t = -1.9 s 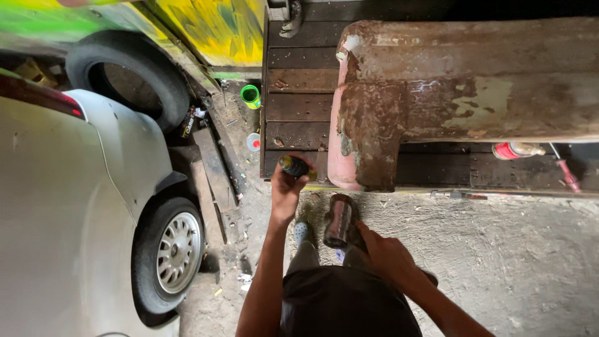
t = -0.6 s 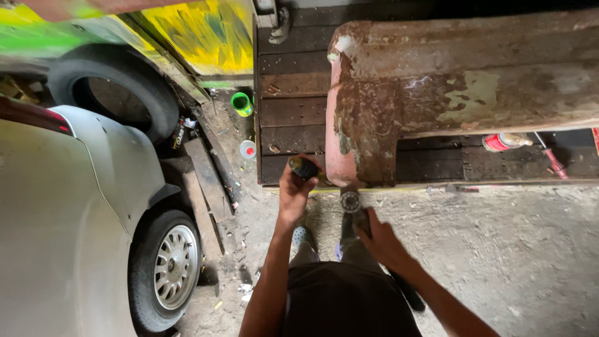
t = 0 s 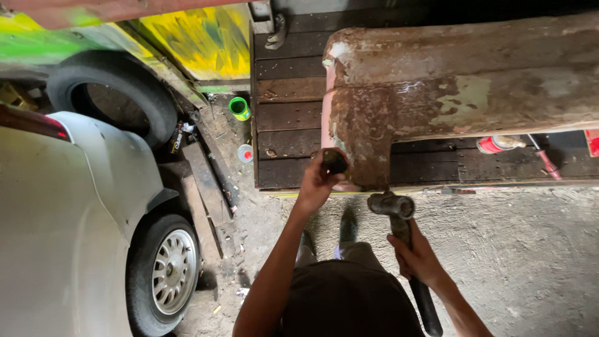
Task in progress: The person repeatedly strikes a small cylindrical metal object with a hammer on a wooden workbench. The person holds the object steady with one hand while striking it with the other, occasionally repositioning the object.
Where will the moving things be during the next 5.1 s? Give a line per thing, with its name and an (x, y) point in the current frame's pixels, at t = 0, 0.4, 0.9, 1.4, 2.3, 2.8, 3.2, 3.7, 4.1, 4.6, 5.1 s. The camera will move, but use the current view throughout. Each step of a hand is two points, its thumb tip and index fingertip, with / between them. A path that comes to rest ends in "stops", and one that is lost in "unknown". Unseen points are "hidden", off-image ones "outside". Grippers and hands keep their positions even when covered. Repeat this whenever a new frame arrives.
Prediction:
metal hammer with black handle: (402, 234) (422, 225) (450, 198) (454, 196) (566, 202) (469, 202) (388, 221) (365, 239) (406, 228) (351, 241) (380, 239)
chisel-like tool with black and yellow handle: (333, 162) (346, 164) (364, 173) (362, 178) (367, 175) (357, 168) (309, 167) (286, 174) (292, 180) (282, 183) (289, 193)
left hand: (346, 178)/(344, 159) (351, 176)/(356, 158) (367, 187)/(373, 157) (357, 191)/(374, 158) (369, 192)/(381, 171) (362, 182)/(367, 148) (328, 173)/(320, 160) (303, 175)/(295, 167) (311, 187)/(303, 175) (298, 187)/(288, 175) (306, 201)/(299, 187)
right hand: (390, 241)/(393, 218) (413, 227)/(411, 214) (445, 196)/(433, 193) (443, 200)/(438, 200) (561, 219)/(523, 193) (466, 201)/(456, 194) (381, 219)/(376, 212) (362, 239)/(361, 232) (397, 229)/(395, 235) (344, 247)/(354, 232) (364, 238)/(375, 231)

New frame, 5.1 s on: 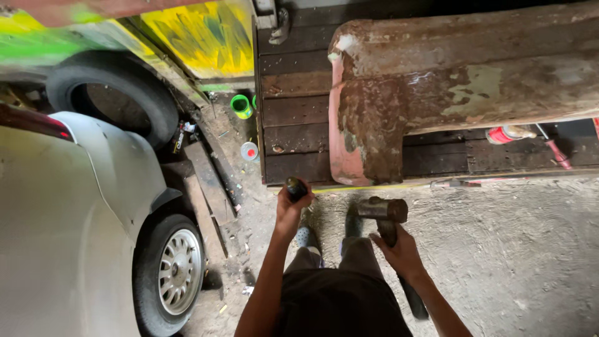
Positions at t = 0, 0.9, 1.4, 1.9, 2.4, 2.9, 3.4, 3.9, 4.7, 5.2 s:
metal hammer with black handle: (388, 234) (385, 222) (367, 228) (359, 222) (362, 217) (363, 212) (379, 237) (398, 231) (420, 220) (440, 203)
chisel-like tool with black and yellow handle: (296, 189) (291, 188) (287, 193) (290, 193) (289, 191) (290, 190) (291, 184) (307, 169) (354, 160) (372, 164)
left hand: (313, 197)/(306, 183) (308, 192)/(301, 181) (302, 199)/(296, 188) (308, 198)/(302, 191) (307, 195)/(301, 188) (305, 195)/(299, 186) (303, 191)/(294, 173) (324, 173)/(312, 161) (373, 169)/(365, 156) (380, 176)/(377, 152)
right hand: (372, 233)/(383, 226) (367, 223)/(371, 227) (356, 227)/(369, 219) (355, 224)/(368, 210) (359, 221)/(372, 207) (361, 217)/(373, 205) (367, 242)/(378, 229) (386, 228)/(390, 228) (420, 218)/(408, 210) (449, 189)/(423, 196)

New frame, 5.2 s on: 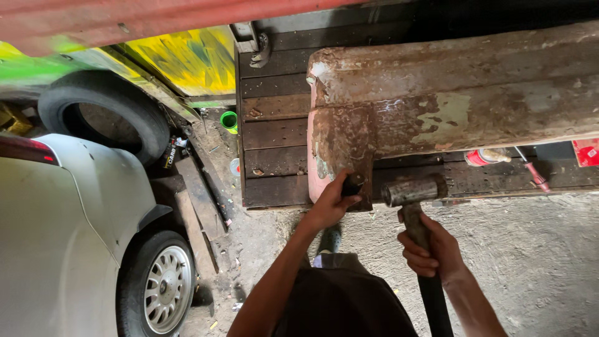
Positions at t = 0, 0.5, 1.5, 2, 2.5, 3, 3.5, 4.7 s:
metal hammer with black handle: (416, 227) (414, 214) (400, 218) (401, 222) (429, 230) (439, 225) (423, 228) (393, 229)
chisel-like tool with black and yellow handle: (352, 185) (354, 186) (358, 197) (361, 198) (360, 189) (342, 192) (351, 196) (333, 187)
left hand: (361, 198)/(357, 174) (362, 202)/(363, 181) (360, 207)/(370, 181) (357, 210)/(372, 186) (366, 204)/(367, 186) (335, 176)/(350, 193) (365, 205)/(363, 193) (341, 190)/(339, 182)
right hand: (426, 213)/(400, 220) (402, 207)/(398, 208) (389, 221)/(395, 220) (389, 224)/(392, 219) (438, 216)/(413, 222) (440, 224)/(437, 213) (409, 250)/(423, 217) (387, 240)/(401, 220)

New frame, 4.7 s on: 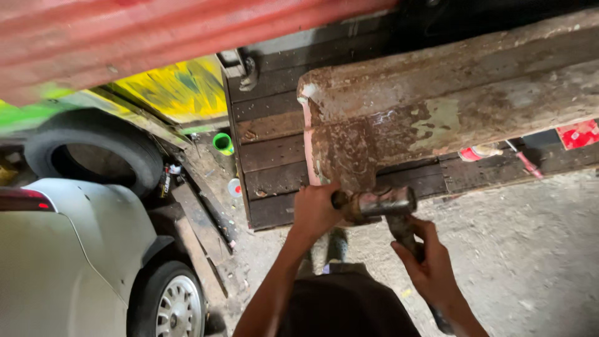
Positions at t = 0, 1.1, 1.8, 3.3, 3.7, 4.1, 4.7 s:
metal hammer with black handle: (402, 234) (401, 235) (423, 250) (388, 231) (386, 220) (376, 214) (377, 226)
chisel-like tool with black and yellow handle: (338, 199) (340, 199) (295, 193) (329, 168) (329, 180) (332, 179) (307, 206)
left hand: (345, 202)/(343, 195) (345, 211)/(344, 201) (307, 193)/(302, 188) (337, 175)/(334, 161) (344, 192)/(333, 173) (346, 189)/(337, 170) (320, 205)/(312, 190)
right hand: (397, 246)/(409, 224) (398, 245)/(413, 223) (413, 259)/(414, 242) (377, 236)/(388, 212) (374, 223)/(383, 194) (377, 206)/(369, 212) (374, 225)/(372, 233)

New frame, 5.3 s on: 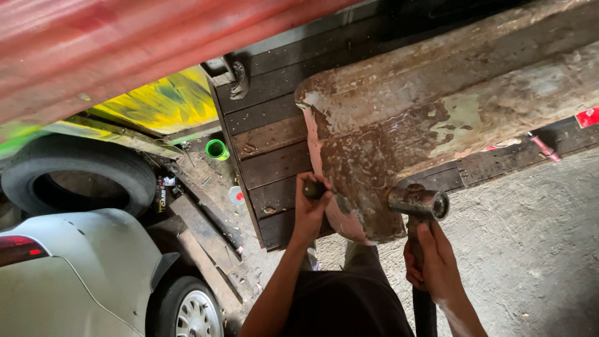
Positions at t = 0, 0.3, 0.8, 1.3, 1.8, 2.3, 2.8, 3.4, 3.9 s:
metal hammer with black handle: (418, 234) (415, 231) (372, 216) (408, 223) (388, 230) (382, 222) (394, 230) (396, 236) (377, 223)
chisel-like tool with black and yellow handle: (314, 189) (321, 190) (334, 186) (300, 198) (318, 186) (336, 183) (319, 207) (309, 191) (330, 183)
left hand: (333, 192)/(317, 183) (338, 196)/(324, 185) (343, 201)/(336, 174) (317, 199)/(303, 193) (334, 191)/(319, 181) (352, 194)/(341, 178) (337, 210)/(324, 195) (326, 193)/(311, 185) (344, 190)/(333, 175)
right hand: (421, 225)/(408, 225) (417, 223)/(404, 216) (367, 221)/(369, 220) (408, 213)/(399, 223) (388, 223)/(382, 232) (385, 214)/(373, 221) (391, 222)/(391, 230) (396, 226)/(388, 233) (382, 215)/(373, 219)

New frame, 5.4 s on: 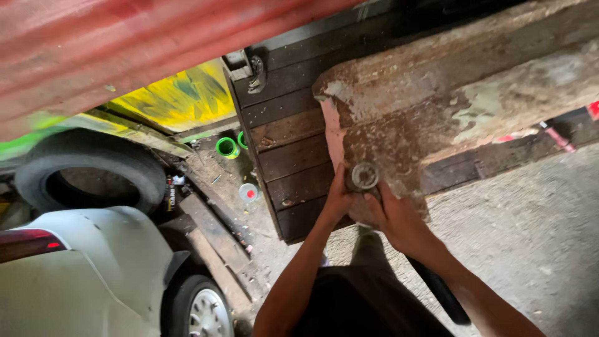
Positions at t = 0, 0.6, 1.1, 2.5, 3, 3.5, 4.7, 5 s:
metal hammer with black handle: (378, 198) (418, 217) (420, 218) (443, 230) (413, 225) (396, 227) (420, 225) (406, 204)
chisel-like tool with black and yellow handle: hidden (328, 181) (343, 177) (334, 189) (356, 184) (341, 192) (352, 184) (359, 192)
left hand: (362, 189)/(356, 167) (344, 187)/(329, 174) (359, 184)/(346, 170) (348, 200)/(336, 184) (365, 194)/(361, 176) (354, 199)/(347, 180) (363, 195)/(352, 173) (367, 203)/(362, 179)
right hand: (370, 200)/(373, 196) (418, 204)/(410, 215) (421, 208)/(413, 220) (446, 217)/(435, 229) (415, 216)/(408, 227) (389, 216)/(393, 201) (420, 217)/(418, 239) (398, 202)/(401, 221)

